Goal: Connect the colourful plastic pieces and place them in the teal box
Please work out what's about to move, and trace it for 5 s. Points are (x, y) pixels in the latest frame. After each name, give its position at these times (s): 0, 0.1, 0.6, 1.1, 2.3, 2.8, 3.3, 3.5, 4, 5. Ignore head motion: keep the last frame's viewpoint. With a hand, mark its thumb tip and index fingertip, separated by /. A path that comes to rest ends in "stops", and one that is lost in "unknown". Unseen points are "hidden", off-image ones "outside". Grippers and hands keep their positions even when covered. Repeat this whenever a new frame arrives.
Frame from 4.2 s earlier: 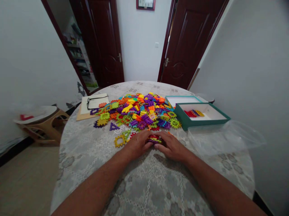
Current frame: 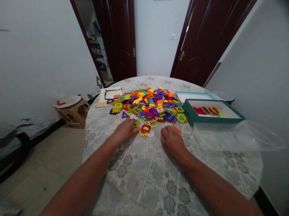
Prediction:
red square plastic piece: (145, 128) (145, 128) (156, 130) (154, 136) (156, 137) (155, 135) (137, 116) (139, 118) (145, 126) (153, 129)
yellow square plastic piece: (136, 125) (140, 125) (149, 123) (142, 120) (150, 130) (152, 131) (138, 114) (139, 115) (146, 124) (153, 127)
lime green triangular plastic piece: hidden hidden hidden hidden hidden hidden (150, 127) (152, 135) (156, 142) (156, 142)
left hand: (137, 130)/(137, 123) (141, 130)/(141, 123) (149, 128)/(152, 121) (145, 122)/(146, 119) (150, 134)/(151, 136) (151, 141)/(154, 135) (139, 119)/(140, 117) (140, 120)/(142, 118) (145, 128)/(147, 127) (151, 131)/(154, 120)
right hand: (163, 134)/(162, 135) (162, 134)/(161, 133) (158, 135)/(159, 135) (158, 135)/(156, 135) (159, 138)/(158, 136) (157, 137)/(156, 132) (153, 136)/(151, 133) (153, 138)/(154, 138) (158, 132)/(158, 129) (158, 134)/(155, 127)

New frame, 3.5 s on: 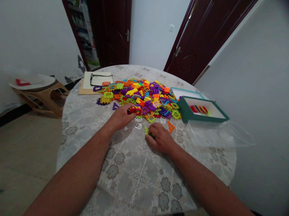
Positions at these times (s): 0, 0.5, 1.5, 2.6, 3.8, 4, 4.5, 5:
red square plastic piece: (134, 112) (141, 121) (148, 125) (148, 125) (191, 107) hidden hidden hidden
yellow square plastic piece: (136, 109) (143, 119) (149, 123) (149, 123) hidden hidden hidden hidden
lime green triangular plastic piece: (148, 131) (151, 139) stops
left hand: (136, 114)/(137, 112) (140, 123)/(142, 123) (146, 127)/(150, 115) (149, 127)/(151, 121) (140, 112)/(140, 112) (133, 108)/(134, 108) (131, 112)/(132, 110) (135, 118)/(135, 114)
right hand: (148, 134)/(148, 135) (153, 128)/(153, 125) (154, 130)/(151, 123) (150, 129)/(148, 121) (189, 111)/(188, 110) (187, 110)/(184, 110) (184, 112)/(180, 110) unknown

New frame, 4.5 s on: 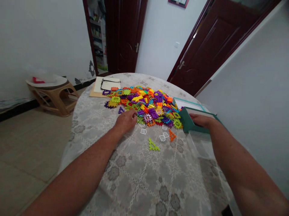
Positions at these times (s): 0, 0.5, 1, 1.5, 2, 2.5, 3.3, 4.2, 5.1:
lime green triangular plastic piece: (153, 146) (153, 146) (153, 146) (153, 146) (152, 143) (152, 143) (151, 147) (158, 137) (196, 137)
orange triangular plastic piece: (172, 136) (172, 136) (171, 133) (167, 137) (151, 150) (149, 149) (148, 152) (157, 139) (195, 141)
lime green triangular plastic piece: (140, 121) (141, 121) (142, 121) (142, 117) (139, 115) (145, 120) (149, 132) (157, 136) (197, 137)
left hand: (135, 117)/(137, 116) (139, 124)/(139, 119) (141, 127)/(138, 125) (142, 119)/(140, 121) (139, 117)/(141, 111) (143, 122)/(147, 116) (147, 132)/(150, 129) (154, 138)/(153, 136) (152, 132)/(149, 131)

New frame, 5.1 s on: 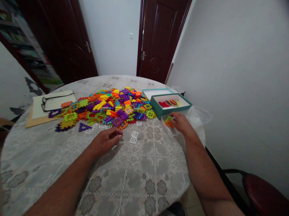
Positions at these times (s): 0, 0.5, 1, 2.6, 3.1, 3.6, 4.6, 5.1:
blue square plastic piece: hidden hidden hidden hidden (146, 118) (145, 116) (130, 137) (125, 143)
stack of purple plastic pieces: hidden hidden hidden (108, 127) (105, 124) (104, 124) (121, 141) (122, 139)
left hand: (122, 137)/(122, 136) (107, 128)/(109, 123) (117, 135)/(117, 124) (112, 131)/(110, 118) (108, 128)/(106, 116) (107, 127)/(105, 118) (121, 147)/(125, 142) (121, 148)/(125, 141)
right hand: (172, 121)/(168, 116) (153, 124)/(150, 120) (129, 117)/(131, 115) unknown

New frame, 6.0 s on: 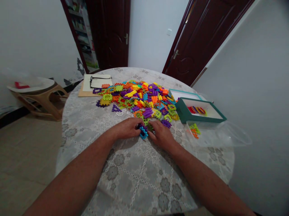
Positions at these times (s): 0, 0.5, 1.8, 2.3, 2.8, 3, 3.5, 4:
blue square plastic piece: (144, 133) (149, 133) (150, 134) (150, 134) (149, 134) stops
stack of purple plastic pieces: (140, 126) (147, 128) stops
left hand: (139, 132)/(142, 131) (145, 131)/(148, 129) (146, 134)/(149, 131) (146, 134)/(152, 125) (146, 135)/(150, 128) (146, 135)/(150, 128) (145, 134)/(151, 122) unknown
right hand: (149, 132)/(147, 123) (155, 130)/(151, 127) (167, 126)/(166, 122) (155, 130)/(153, 127) (167, 124)/(167, 120) (167, 126)/(168, 123) (158, 127)/(154, 127) (145, 136)/(145, 125)

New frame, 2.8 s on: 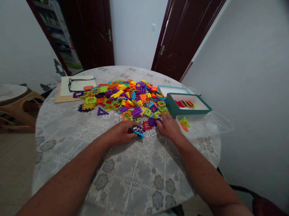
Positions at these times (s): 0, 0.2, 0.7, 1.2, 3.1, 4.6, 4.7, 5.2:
blue square plastic piece: (139, 134) (139, 134) (139, 134) (137, 133) hidden (177, 103) stops
stack of purple plastic pieces: (136, 130) (136, 130) (137, 128) (137, 129) hidden (180, 103) stops
left hand: (136, 136)/(141, 129) (136, 136)/(141, 128) (135, 135)/(140, 122) unknown
right hand: (157, 122)/(157, 117) (157, 124)/(159, 121) (147, 126)/(143, 127) (135, 137)/(135, 126) unknown

